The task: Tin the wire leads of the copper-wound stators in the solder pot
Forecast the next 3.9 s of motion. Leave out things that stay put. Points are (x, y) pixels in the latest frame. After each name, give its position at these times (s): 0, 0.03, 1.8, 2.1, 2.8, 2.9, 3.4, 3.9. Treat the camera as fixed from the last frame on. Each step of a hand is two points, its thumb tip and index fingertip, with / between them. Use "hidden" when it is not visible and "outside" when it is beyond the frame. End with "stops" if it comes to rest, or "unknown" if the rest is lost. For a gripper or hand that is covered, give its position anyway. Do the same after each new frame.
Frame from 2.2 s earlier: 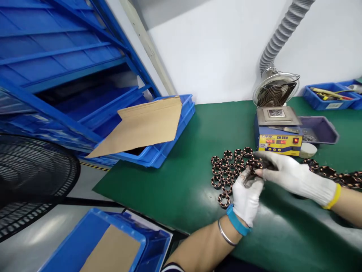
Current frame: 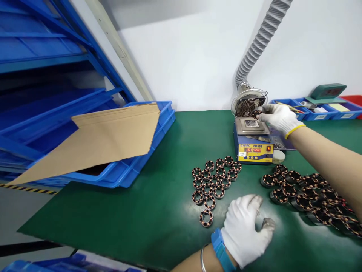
copper-wound stator ring: (258, 114) (258, 113) hidden (296, 210) stops
copper-wound stator ring: (226, 183) (226, 183) (245, 200) (269, 219) (268, 214) (264, 212) (268, 220) (264, 221)
left hand: (268, 223)/(262, 198) (267, 222)/(261, 197) (240, 201)/(241, 199) (263, 220)/(263, 215) (269, 228)/(256, 194) (265, 224)/(258, 199) (259, 222)/(266, 205) (256, 230)/(264, 207)

